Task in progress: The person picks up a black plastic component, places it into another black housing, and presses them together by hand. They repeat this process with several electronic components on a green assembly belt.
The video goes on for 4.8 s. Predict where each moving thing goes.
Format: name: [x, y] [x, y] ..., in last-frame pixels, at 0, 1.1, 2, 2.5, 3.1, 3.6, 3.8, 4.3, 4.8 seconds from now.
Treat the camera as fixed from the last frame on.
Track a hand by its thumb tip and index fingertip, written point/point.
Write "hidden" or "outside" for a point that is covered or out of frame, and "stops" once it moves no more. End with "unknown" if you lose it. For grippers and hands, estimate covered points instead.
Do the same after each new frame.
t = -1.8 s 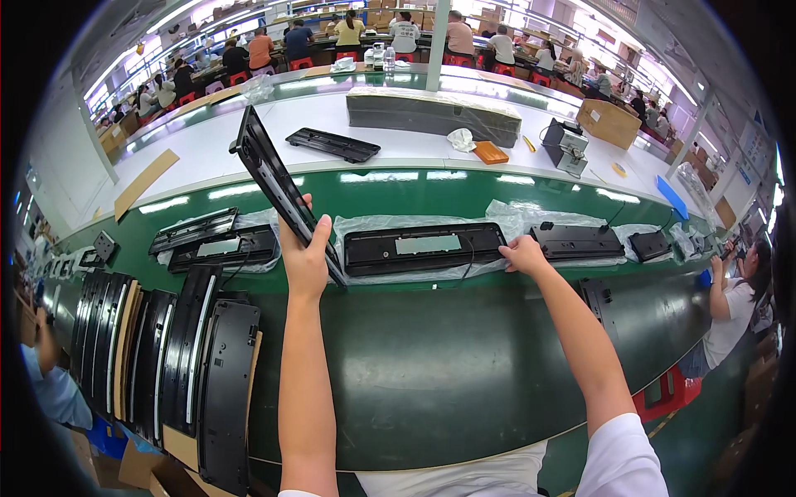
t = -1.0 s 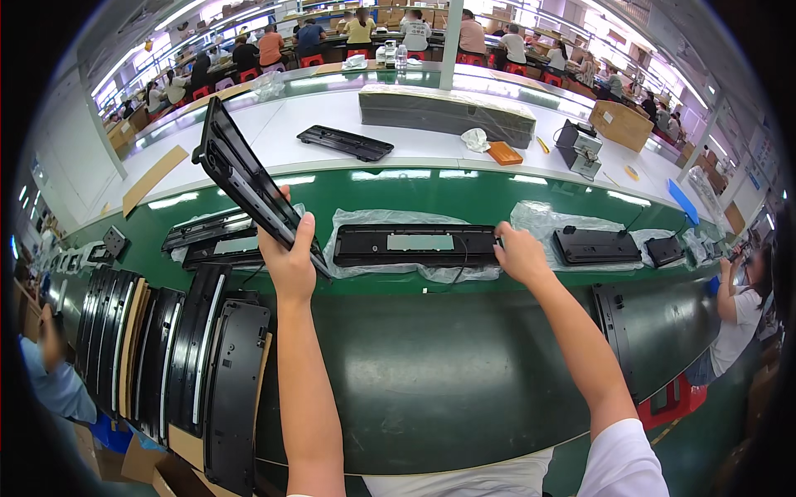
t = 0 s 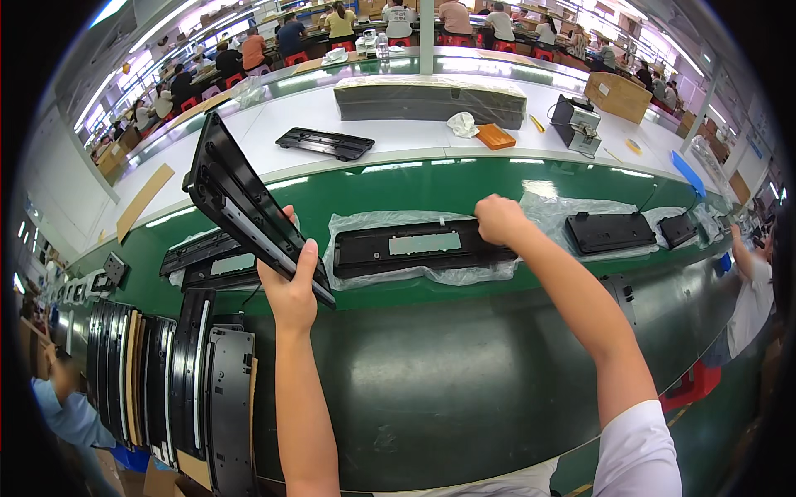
black keyboard back cover: [252, 209] [447, 205] [449, 230] [455, 240] [465, 232] [458, 226] [463, 223] [472, 236] [486, 243]
black keyboard housing with cable: [423, 247] [468, 244] [468, 244] [468, 244] [468, 244] [468, 244] [468, 244] [474, 253] [487, 259]
left hand: [312, 243]/[289, 211] [427, 229]/[456, 173] [463, 257]/[459, 208] [481, 268]/[470, 216] [410, 245]/[400, 224] [422, 230]/[406, 222] [423, 229]/[405, 223] [424, 258]/[410, 239] [402, 300]/[389, 271]
right hand: [484, 223]/[486, 221] [505, 202]/[501, 193] [521, 211]/[515, 211] [521, 229]/[518, 219] [536, 220]/[529, 216] [541, 213]/[541, 214] [543, 212]/[543, 214] [545, 214]/[544, 214] [481, 239]/[484, 219]

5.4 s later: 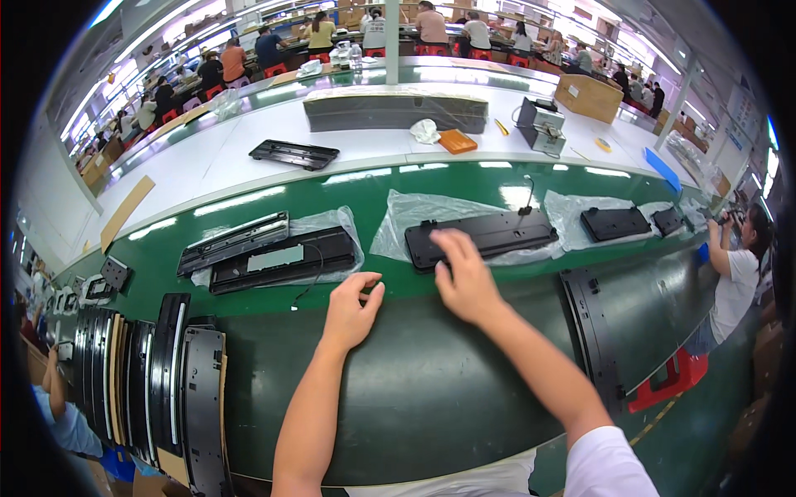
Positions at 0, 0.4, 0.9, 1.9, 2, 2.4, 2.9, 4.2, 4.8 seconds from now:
left hand: [384, 288]/[380, 277] [436, 315]/[438, 298] [424, 316]/[429, 306] [425, 323]/[427, 305] [453, 324]/[455, 307] [465, 328]/[461, 310] [421, 302]/[421, 295] [426, 304]/[430, 307] [456, 311]/[456, 309]
right hand: [444, 272]/[440, 241] [418, 330]/[414, 323] [404, 335]/[400, 331] [395, 337]/[396, 328] [424, 334]/[422, 323] [441, 333]/[435, 330] [559, 361]/[544, 353] unknown

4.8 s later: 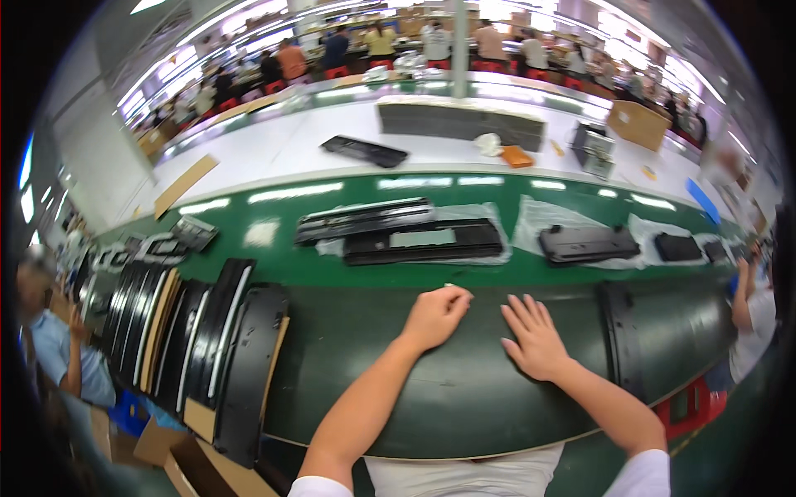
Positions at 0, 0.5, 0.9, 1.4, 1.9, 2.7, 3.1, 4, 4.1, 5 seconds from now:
black keyboard back cover: [364, 220] [351, 224] [344, 208] [460, 265] [485, 275] [270, 197] [274, 193] [274, 188] [281, 194] [332, 149]
black keyboard housing with cable: [423, 241] [423, 241] [423, 241] [423, 241] [423, 241] [451, 235] [454, 234] [428, 245] [427, 247] [440, 248]
left hand: [467, 299]/[468, 298] [471, 298]/[471, 301] [476, 288]/[474, 292] [447, 253]/[426, 196] [474, 272]/[507, 212] [331, 218]/[313, 193] [328, 208]/[330, 211] [310, 217]/[300, 212] [313, 215]/[308, 213] [351, 213]/[320, 182]
right hand: [506, 343]/[508, 308] [420, 235]/[402, 184] [406, 212]/[393, 170] [538, 237]/[481, 280] [577, 264]/[516, 288] [533, 227]/[522, 232] [536, 236]/[525, 237] [508, 246]/[512, 245] [502, 240]/[511, 235] [505, 245]/[505, 233]

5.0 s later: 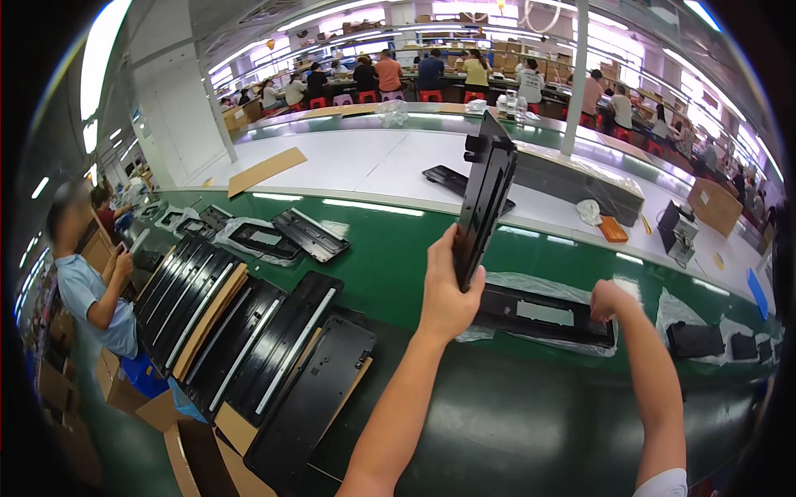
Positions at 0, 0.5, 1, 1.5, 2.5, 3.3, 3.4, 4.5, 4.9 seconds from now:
black keyboard back cover: [483, 199] [657, 238] [648, 252] [622, 288] [586, 294] [623, 294] [634, 295] [662, 325] [660, 324]
black keyboard housing with cable: [541, 316] [572, 332] stops
left hand: [480, 268]/[455, 227] [563, 271]/[564, 222] [567, 291]/[580, 235] [557, 310]/[584, 270] [567, 313]/[585, 271] [593, 310]/[608, 274] [600, 309]/[614, 274] [618, 342]/[623, 303] [625, 349]/[623, 306]
right hand: [596, 324]/[597, 311] [619, 293]/[609, 296] [630, 282]/[624, 279] [631, 296]/[632, 284] [645, 287]/[636, 283] [640, 318]/[649, 298] [644, 318]/[652, 301] [667, 320]/[661, 318] [655, 326]/[659, 323]

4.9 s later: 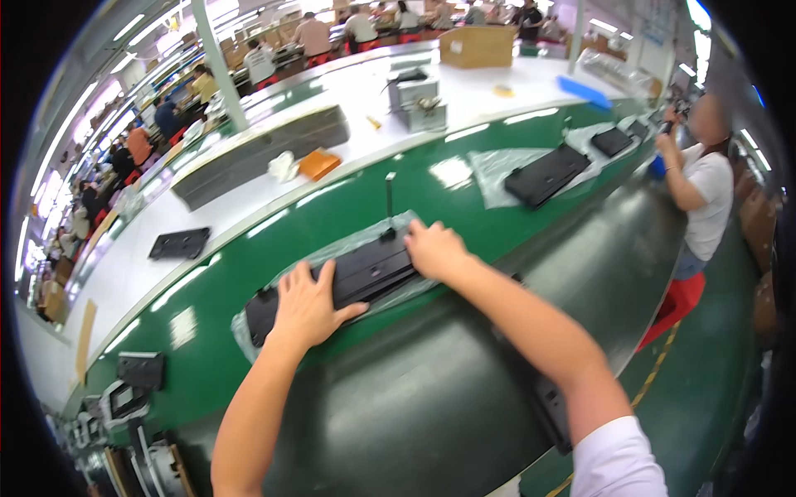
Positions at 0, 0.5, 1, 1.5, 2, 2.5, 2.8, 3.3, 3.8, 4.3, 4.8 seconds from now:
black keyboard back cover: [342, 280] [323, 281] [289, 291] [306, 283] [343, 288] [336, 310] [198, 429] stops
black keyboard housing with cable: [350, 294] [350, 294] [350, 294] [383, 259] [394, 270] [419, 258] hidden hidden hidden hidden hidden
black keyboard back cover: [141, 369] [141, 369] [141, 369] [141, 369] [141, 369] [141, 369] [141, 369] [141, 369] [141, 369] [213, 318] [253, 308]
left hand: [362, 309]/[328, 264] [304, 313]/[282, 287] [288, 286]/[280, 282] [301, 290]/[291, 281] [290, 357]/[271, 332] [292, 361]/[284, 346] [291, 359]/[286, 347] [280, 358]/[281, 349] [222, 358]/[198, 347] [259, 362]/[249, 342] [305, 384]/[281, 351]
right hand: [408, 240]/[416, 230] [433, 226]/[427, 224] [439, 209]/[439, 213] [450, 208]/[450, 213] [435, 223]/[440, 210] [374, 270]/[380, 237] [323, 335]/[318, 311] [312, 381]/[302, 371] [309, 381]/[303, 382] [315, 370]/[299, 340] [322, 330]/[319, 328]

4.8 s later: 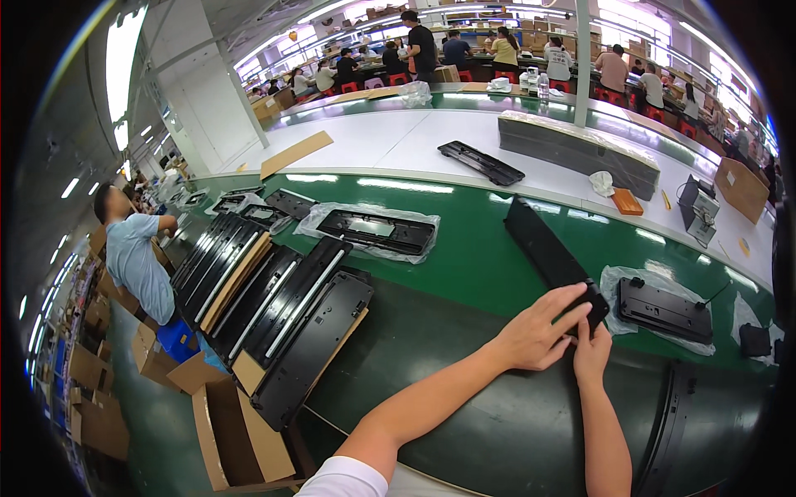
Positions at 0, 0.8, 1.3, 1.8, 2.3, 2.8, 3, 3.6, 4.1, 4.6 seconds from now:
black keyboard back cover: [555, 261] [559, 269] [550, 267] [545, 268] [541, 268] [571, 267] [539, 262] [424, 184] [408, 148] [356, 171]
black keyboard housing with cable: [376, 231] [376, 231] [376, 231] [376, 231] [376, 231] [376, 231] [376, 231] [376, 231] [376, 231] [460, 252]
left hand: [564, 340]/[588, 306] [539, 311]/[546, 269] [539, 310]/[543, 267] [539, 309]/[539, 260] [537, 308]/[536, 259] [522, 287]/[531, 226] [520, 282]/[545, 211] [500, 249]/[461, 167] [479, 230]/[425, 161] [404, 220]/[378, 194]
right hand: [586, 315]/[579, 312] [605, 312]/[592, 313] [602, 314]/[586, 315] [598, 314]/[581, 315] [596, 314]/[578, 317] [680, 316]/[670, 314] [708, 313]/[696, 309] [499, 250]/[497, 252] [497, 245]/[493, 244] [583, 273]/[574, 265]

